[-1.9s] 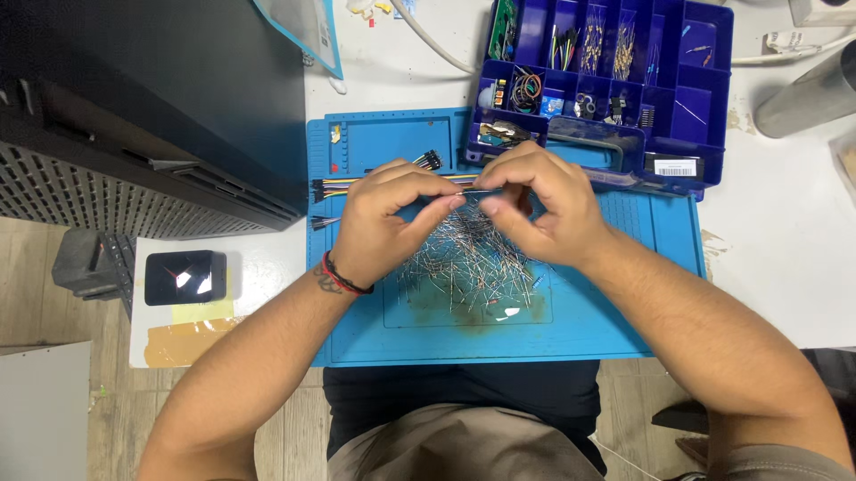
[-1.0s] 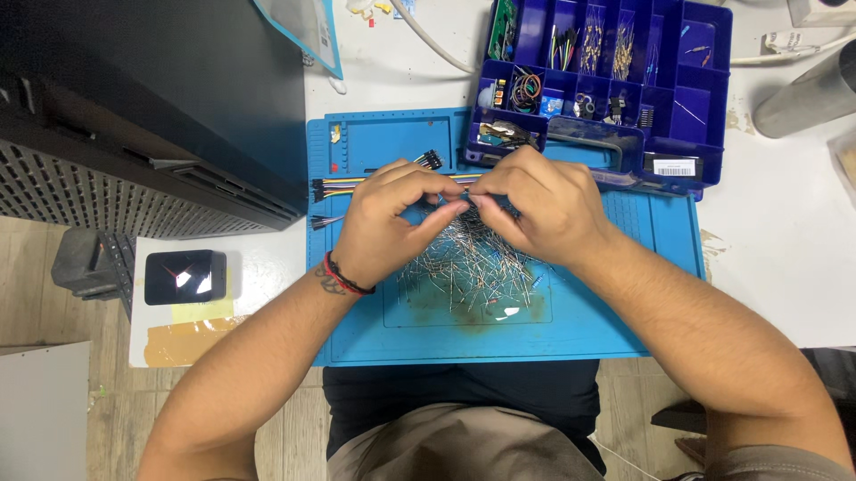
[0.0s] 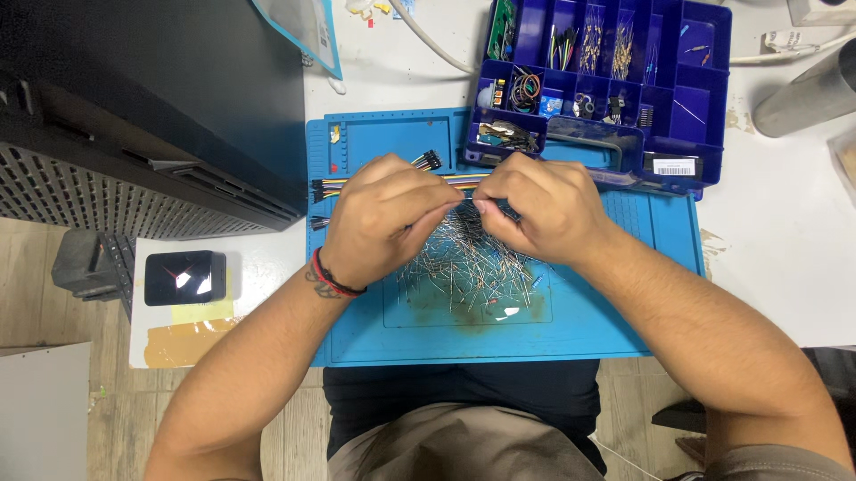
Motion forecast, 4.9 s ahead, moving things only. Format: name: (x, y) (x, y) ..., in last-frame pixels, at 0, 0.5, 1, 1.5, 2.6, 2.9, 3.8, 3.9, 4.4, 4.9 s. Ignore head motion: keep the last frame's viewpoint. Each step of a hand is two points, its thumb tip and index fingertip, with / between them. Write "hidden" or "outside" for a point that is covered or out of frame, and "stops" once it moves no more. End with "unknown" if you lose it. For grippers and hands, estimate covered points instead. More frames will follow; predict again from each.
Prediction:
small resistor: (468, 199) (465, 203) (465, 205) (468, 214) (464, 206) (464, 189) (464, 199) (464, 199) (460, 205) (443, 183)
left hand: (452, 198)/(462, 198) (455, 203)/(458, 202) (457, 204)/(455, 204) (458, 209)/(459, 212) (456, 203)/(456, 204) (452, 192)/(465, 185) (455, 198)/(466, 190) (454, 199)/(467, 190) (456, 209)/(460, 202) (433, 187)/(441, 179)
right hand: (475, 196)/(479, 197) (473, 203)/(475, 202) (474, 201)/(475, 200) (477, 211)/(476, 210) (475, 201)/(472, 199) (477, 185)/(474, 185) (468, 193)/(474, 195) (466, 195)/(473, 198) (464, 201)/(467, 205) (470, 213)/(480, 208)

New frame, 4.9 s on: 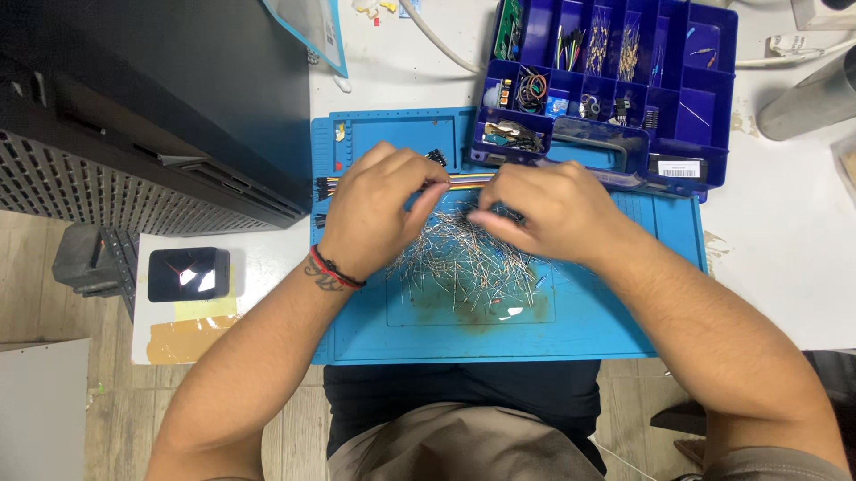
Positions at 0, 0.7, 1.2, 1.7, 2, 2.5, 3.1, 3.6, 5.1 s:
small resistor: hidden hidden (470, 197) (472, 197) (472, 197) (468, 200) (470, 205) (468, 212) (634, 44)
left hand: (439, 186)/(446, 177) (443, 189)/(451, 181) (458, 203)/(464, 195) (462, 205)/(466, 198) (464, 208)/(468, 201) (457, 199)/(463, 198) (463, 211)/(466, 210) (464, 218)/(464, 219) (458, 204)/(457, 197)
right hand: (475, 211)/(485, 207) (480, 240)/(488, 232) (483, 197)/(483, 194) (482, 194)/(489, 177) (480, 186)/(478, 188) (475, 191)/(475, 195) (475, 195)/(471, 200) (472, 203)/(473, 210) (645, 40)/(647, 47)

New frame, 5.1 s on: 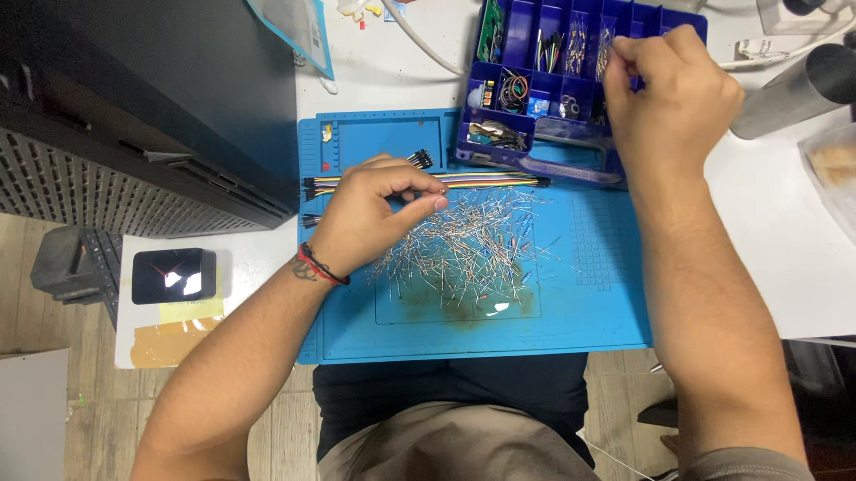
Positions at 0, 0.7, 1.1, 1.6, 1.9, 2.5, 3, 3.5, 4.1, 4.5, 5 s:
small resistor: hidden (450, 193) (458, 191) (527, 113) (603, 51) hidden hidden hidden hidden hidden hidden
small resistor: hidden hidden hidden hidden hidden (451, 203) (456, 200) (601, 51) hidden hidden hidden
left hand: (444, 202)/(443, 195) (444, 204)/(450, 194) (441, 202)/(450, 193) (436, 185)/(441, 177) (449, 207)/(446, 196) (451, 212)/(444, 206) (442, 209)/(450, 203) (452, 214)/(444, 181) (442, 222)/(440, 202) (431, 235)/(445, 206) (407, 215)/(409, 205)
right hand: (620, 43)/(622, 49) (471, 180)/(464, 161) (468, 184)/(466, 184) (535, 112)/(537, 121) (609, 54)/(613, 64) (570, 95)/(551, 71) (468, 193)/(468, 195) (613, 51)/(610, 68) (603, 54)/(632, 46) (542, 91)/(583, 131) (463, 226)/(472, 215)

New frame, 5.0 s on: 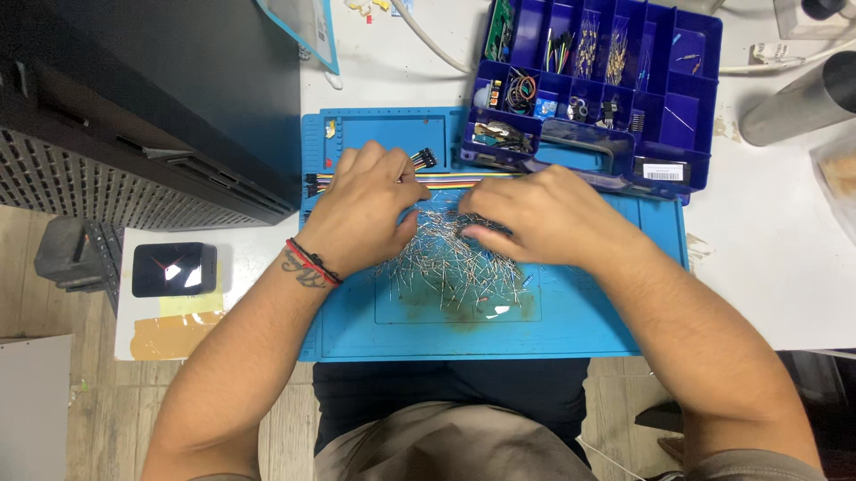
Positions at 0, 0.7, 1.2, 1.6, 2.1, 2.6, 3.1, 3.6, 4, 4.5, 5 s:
blue resistor: hidden hidden hidden hidden hidden hidden (466, 214) (469, 208) (468, 203) (462, 189) (460, 190)
left hand: (409, 215)/(412, 205) (397, 195)/(400, 201) (406, 192)/(395, 193) (416, 192)/(399, 198) (442, 217)/(429, 222) (449, 241)/(453, 214) (468, 218)/(467, 214) (465, 208)/(467, 205) (460, 201)/(469, 202) (451, 187)/(459, 185) (455, 194)/(459, 180)
right hand: (465, 229)/(475, 217) (453, 228)/(461, 218) (478, 216)/(488, 210) (480, 223)/(498, 216) (459, 226)/(494, 225) (472, 250)/(474, 226) (473, 208)/(468, 213) (476, 205)/(474, 203) (478, 196)/(474, 200) (484, 199)/(485, 179) (463, 202)/(462, 194)

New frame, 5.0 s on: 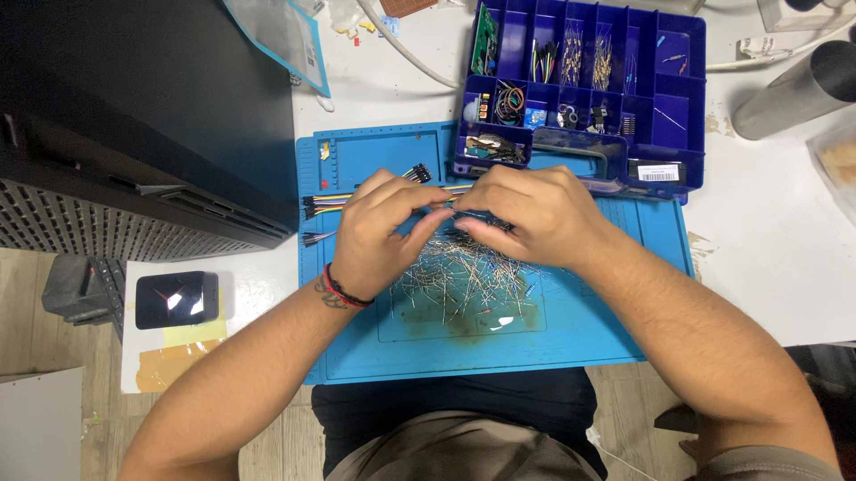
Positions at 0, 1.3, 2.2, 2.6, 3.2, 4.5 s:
left hand: (449, 206)/(452, 193) (449, 207)/(452, 210) (457, 220)/(448, 212) (457, 223)/(446, 220) (458, 220)/(460, 194) (434, 198)/(440, 191)
right hand: (457, 215)/(456, 207) (463, 206)/(465, 209) (468, 204)/(475, 211) (466, 210)/(473, 217) (468, 209)/(473, 214) (622, 69)/(636, 44)

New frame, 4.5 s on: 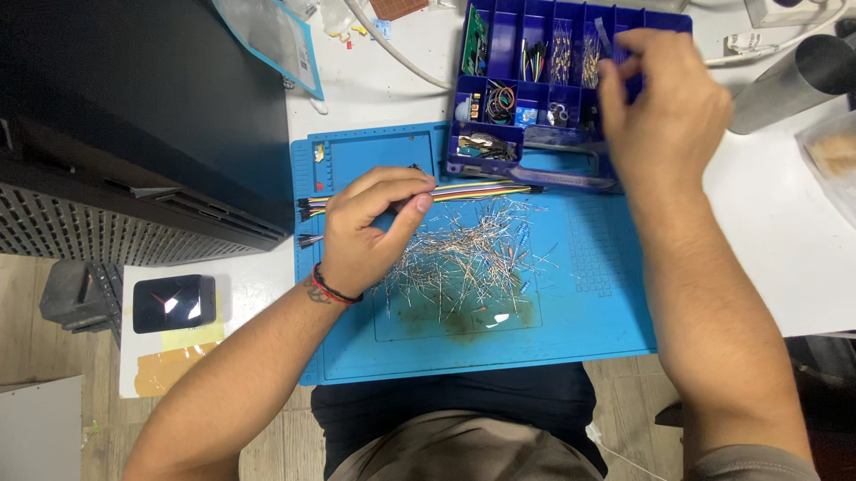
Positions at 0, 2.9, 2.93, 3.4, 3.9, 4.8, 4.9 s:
clear plastic bag: (829, 167) hidden hidden hidden outside stops
piece of bread: (833, 154) hidden hidden hidden outside hidden hidden

